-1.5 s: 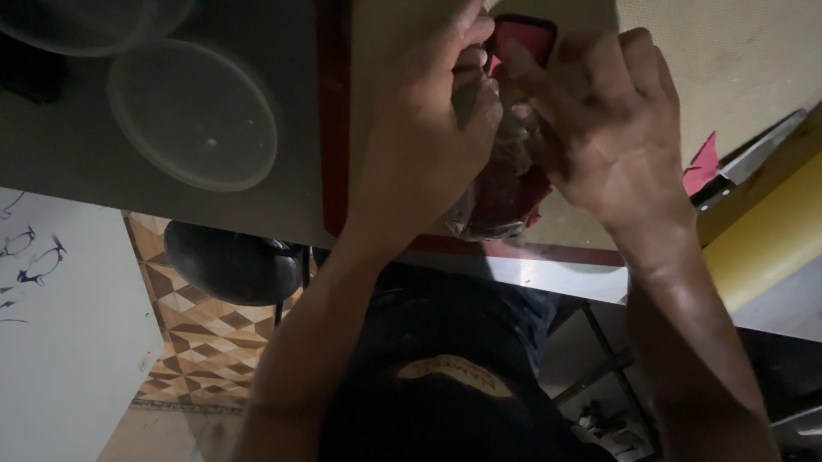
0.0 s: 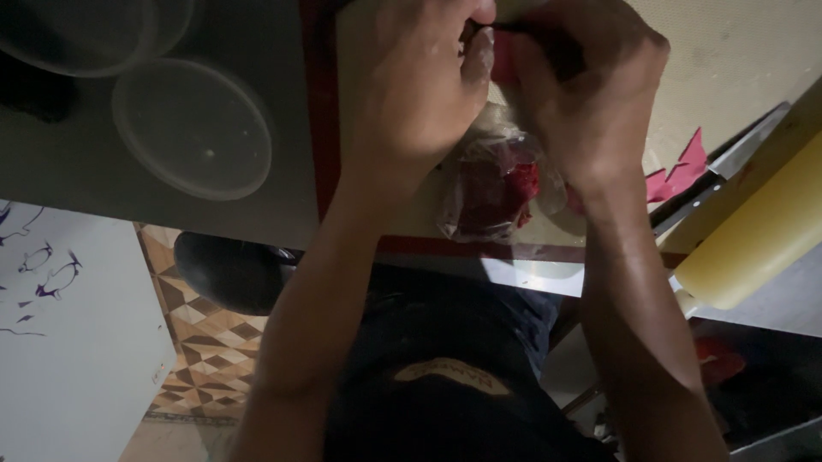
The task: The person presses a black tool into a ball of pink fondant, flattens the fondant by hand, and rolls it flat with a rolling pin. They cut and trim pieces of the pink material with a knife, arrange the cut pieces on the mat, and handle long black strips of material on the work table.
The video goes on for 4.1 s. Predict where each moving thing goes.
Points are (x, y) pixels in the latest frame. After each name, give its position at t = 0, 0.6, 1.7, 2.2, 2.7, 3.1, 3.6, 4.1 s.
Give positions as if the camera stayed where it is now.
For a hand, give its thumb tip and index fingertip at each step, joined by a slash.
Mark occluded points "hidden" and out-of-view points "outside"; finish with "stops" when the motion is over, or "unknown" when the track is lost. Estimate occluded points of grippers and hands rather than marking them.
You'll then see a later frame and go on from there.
pink fondant square: (506, 58) (501, 58) (515, 33) (517, 33) (505, 34) (504, 33) (503, 40) (509, 35)
short black fondant strip: (503, 26) (501, 26) (514, 8) (518, 4) (504, 6) (501, 9) (498, 13) (498, 4)
left hand: (490, 44)/(487, 8) (491, 49)/(493, 9) (493, 37)/outside (495, 40)/outside (481, 49)/outside (483, 47)/(470, 16) (477, 54)/(470, 30) (470, 54)/(470, 32)
right hand: (531, 49)/(520, 27) (523, 55)/(516, 26) (525, 43)/outside (533, 48)/outside (519, 52)/outside (499, 72)/(493, 36) (524, 74)/(497, 33) (531, 70)/(555, 3)

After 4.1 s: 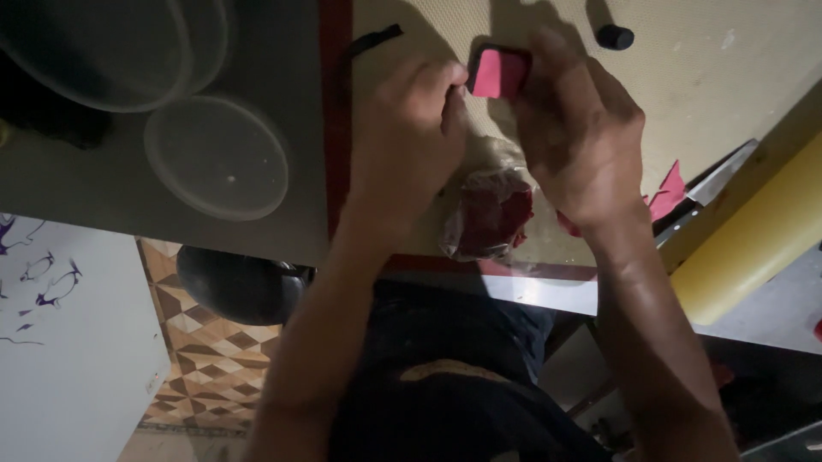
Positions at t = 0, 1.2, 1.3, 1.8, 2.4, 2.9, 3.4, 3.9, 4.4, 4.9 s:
pink fondant square: (498, 73) (505, 84) (501, 99) (518, 103) (463, 60) (545, 140) (603, 146) stops
short black fondant strip: (488, 46) (523, 62) (527, 78) (544, 50) outside (513, 78) hidden hidden hidden (534, 159)
long black fondant strip: hidden hidden hidden hidden hidden outside outside (732, 106) (622, 160) (623, 144)
left hand: (463, 89)/(463, 71) (514, 111)/(504, 49) (515, 119)/(505, 61) (520, 77)/(506, 72) (413, 33)/(427, 10) (447, 87)/(458, 65) outside (686, 78)/(709, 68) (584, 123)/(611, 110) (575, 154)/(586, 129)
right hand: (520, 104)/(539, 47) (534, 84)/(539, 74) (538, 81)/(547, 80) (572, 60)/(578, 43) (513, 93)/(518, 77) (555, 155)/(561, 144) outside (754, 142)/(776, 132) (631, 195)/(646, 176) (621, 176)/(650, 143)

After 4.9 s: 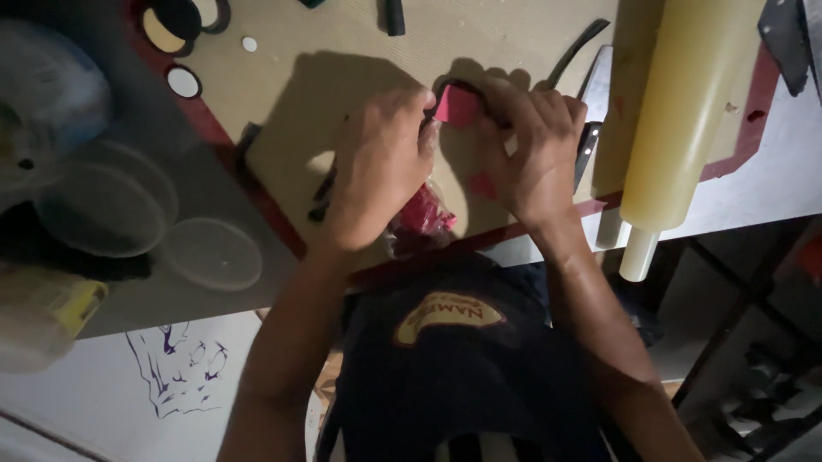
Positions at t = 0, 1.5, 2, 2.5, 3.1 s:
long black fondant strip: (480, 92) outside (538, 62) (523, 76) (534, 42)
right hand: (489, 122)/(489, 83) (540, 110)/(556, 97) (520, 188)/(536, 160) (508, 229)/(512, 205) (623, 190)/(705, 144)

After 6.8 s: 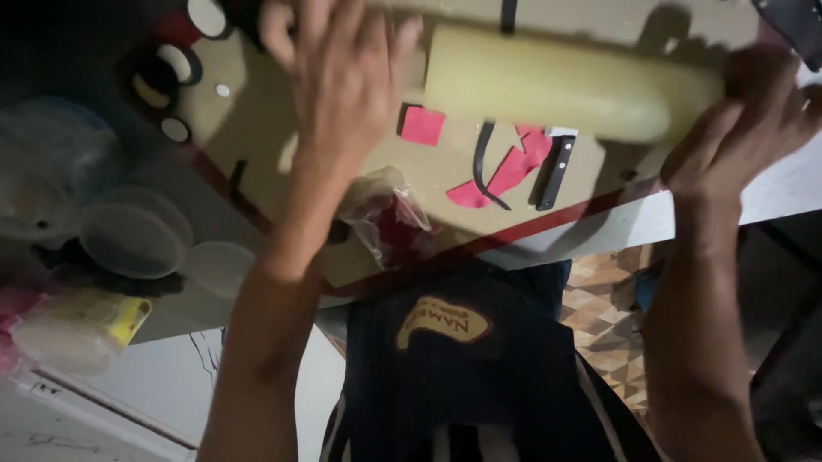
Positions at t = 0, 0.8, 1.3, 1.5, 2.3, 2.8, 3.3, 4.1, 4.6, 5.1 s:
long black fondant strip: (509, 18) (509, 18) (509, 18) (509, 18) (429, 43) (383, 102) outside outside outside outside
yellow rolling pin: (572, 87) (725, 84) (710, 51) (712, 51) (627, 18) stops
small black fondant roll: (328, 20) (328, 20) (303, 29) (285, 59) hidden hidden (278, 99) stops
right hand: (733, 90)/(731, 56) (756, 145)/(750, 136) outside/(745, 144) (811, 143)/(759, 139) outside outside outside (460, 96)/(460, 41) (468, 51)/outside (444, 59)/outside

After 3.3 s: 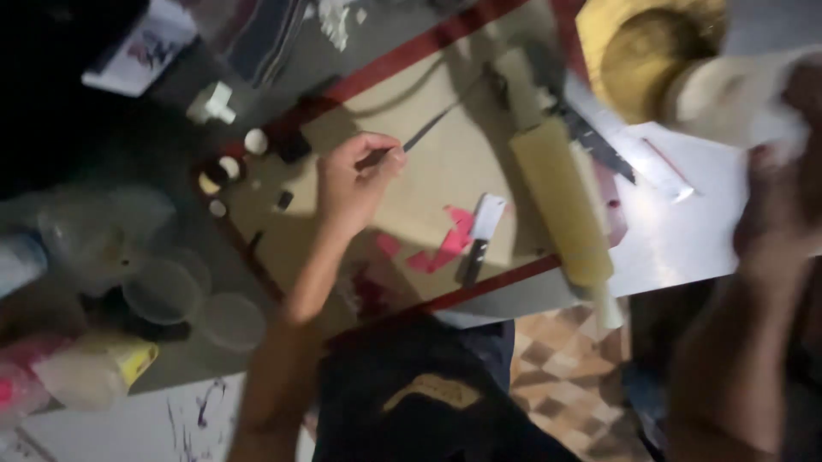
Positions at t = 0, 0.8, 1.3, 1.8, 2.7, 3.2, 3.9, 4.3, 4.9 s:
long black fondant strip: (437, 119) (433, 134) (429, 139) (426, 141) (430, 136) (439, 133) (432, 136) (442, 125) (441, 134)
left hand: (398, 153)/(397, 149) (379, 181)/(377, 179) (374, 177)/(373, 175) (375, 176)/(373, 176) (376, 180)/(370, 178) (373, 192)/(373, 189) (375, 187)/(375, 185) (377, 189)/(376, 186) (370, 193)/(368, 188)
right hand: (702, 137)/(723, 99) (426, 206)/(426, 170) (432, 176)/(445, 120) (415, 179)/(429, 121) (409, 204)/(398, 147) (585, 76)/(641, 15) (416, 171)/(431, 109) (425, 158)/(440, 99) (447, 130)/(441, 103)

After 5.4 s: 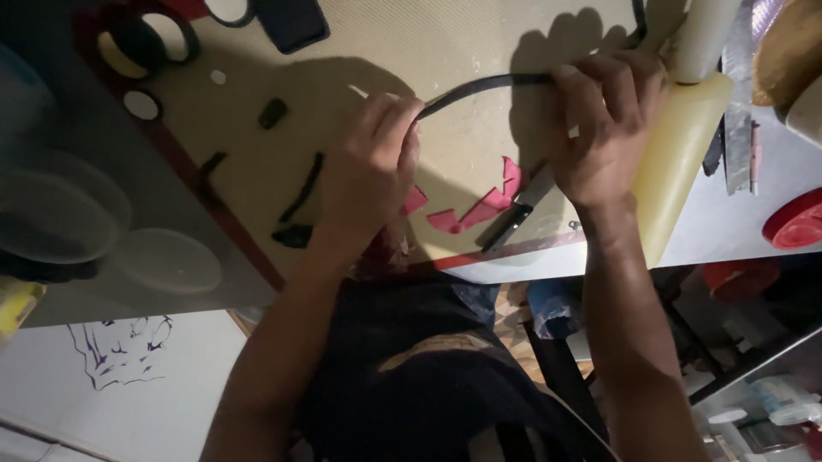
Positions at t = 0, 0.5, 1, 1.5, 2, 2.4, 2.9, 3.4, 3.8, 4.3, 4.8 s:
long black fondant strip: (520, 80) (493, 83) (517, 75) (521, 78) (529, 18) stops
left hand: (413, 127)/(416, 103) (416, 130)/(427, 114) (412, 127)/(427, 109) (413, 125)/(421, 111) (387, 205)/(372, 176) (148, 255)/(129, 241) outside (247, 331)/(250, 298) (327, 341)/(335, 303) (328, 302)/(344, 268) (218, 268)/(212, 248)
right hand: (556, 97)/(561, 71) (509, 87)/(539, 12) (566, 34)/outside (578, 86)/(636, 30) (521, 356)/(514, 351) (524, 303)/(528, 301) (544, 313)/(546, 303) (662, 287)/(653, 301) (672, 272)/(689, 270) (463, 322)/(465, 316) (445, 285)/(446, 277)

